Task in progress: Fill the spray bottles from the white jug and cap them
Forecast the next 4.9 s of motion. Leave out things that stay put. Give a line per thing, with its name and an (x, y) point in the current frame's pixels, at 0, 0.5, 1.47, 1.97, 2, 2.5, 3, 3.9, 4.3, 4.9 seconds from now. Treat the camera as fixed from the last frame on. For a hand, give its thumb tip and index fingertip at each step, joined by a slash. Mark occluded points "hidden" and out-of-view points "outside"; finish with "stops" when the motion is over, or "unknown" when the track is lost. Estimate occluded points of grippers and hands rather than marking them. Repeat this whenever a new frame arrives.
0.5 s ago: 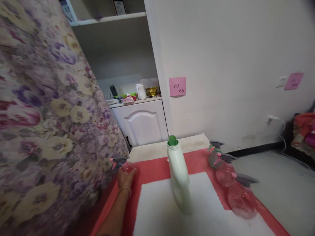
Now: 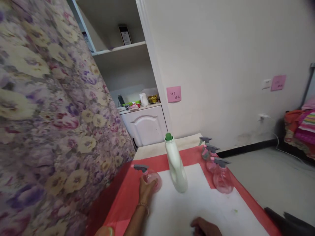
clear pink spray bottle: (153, 182) (197, 235) outside outside outside outside outside outside outside outside
grey and pink spray head with tube: (141, 169) (185, 210) (195, 217) (193, 215) (193, 215) (188, 212) (181, 215) (169, 210) (165, 211) (156, 209)
left hand: (156, 180)/(149, 177) outside/(187, 207) (197, 222)/(196, 210) (198, 221)/(195, 210) (198, 221)/(194, 209) (195, 219)/(193, 210) (188, 221)/(185, 210) (175, 215)/(173, 206) (172, 216)/(171, 206) (165, 215)/(162, 203)

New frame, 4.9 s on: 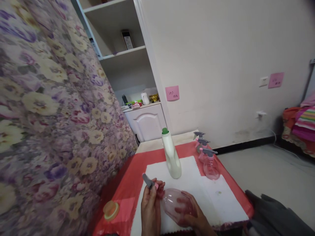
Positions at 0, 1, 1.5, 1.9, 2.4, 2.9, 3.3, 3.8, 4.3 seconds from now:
clear pink spray bottle: (177, 205) (179, 204) (180, 203) (173, 199) (166, 194) stops
grey and pink spray head with tube: (149, 182) (146, 184) (141, 189) stops
left hand: (156, 186)/(155, 180) (146, 191)/(147, 187) (136, 197)/(141, 189) (161, 202)/(162, 187) (165, 199)/(161, 184) (162, 199)/(159, 183) stops
right hand: (186, 219)/(183, 194) (186, 207)/(185, 195) (190, 209)/(185, 195) (181, 205)/(178, 193) (174, 204)/(175, 191) (174, 185)/(176, 180) (171, 166)/(174, 160) (166, 155)/(167, 161) (169, 152)/(171, 161)

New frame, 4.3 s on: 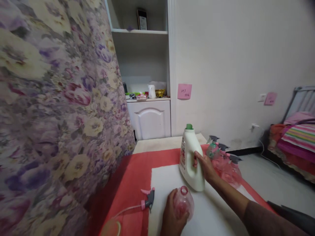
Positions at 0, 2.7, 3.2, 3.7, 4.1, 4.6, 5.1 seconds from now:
clear pink spray bottle: (183, 203) (183, 212) (184, 213) stops
white jug with green spout: (192, 161) (252, 200) (254, 199) stops
left hand: (183, 214)/(176, 190) (189, 218)/(184, 194) stops
right hand: (195, 152)/(196, 164) (245, 201)/(223, 184) (243, 200)/(223, 182) (243, 201)/(223, 182) stops

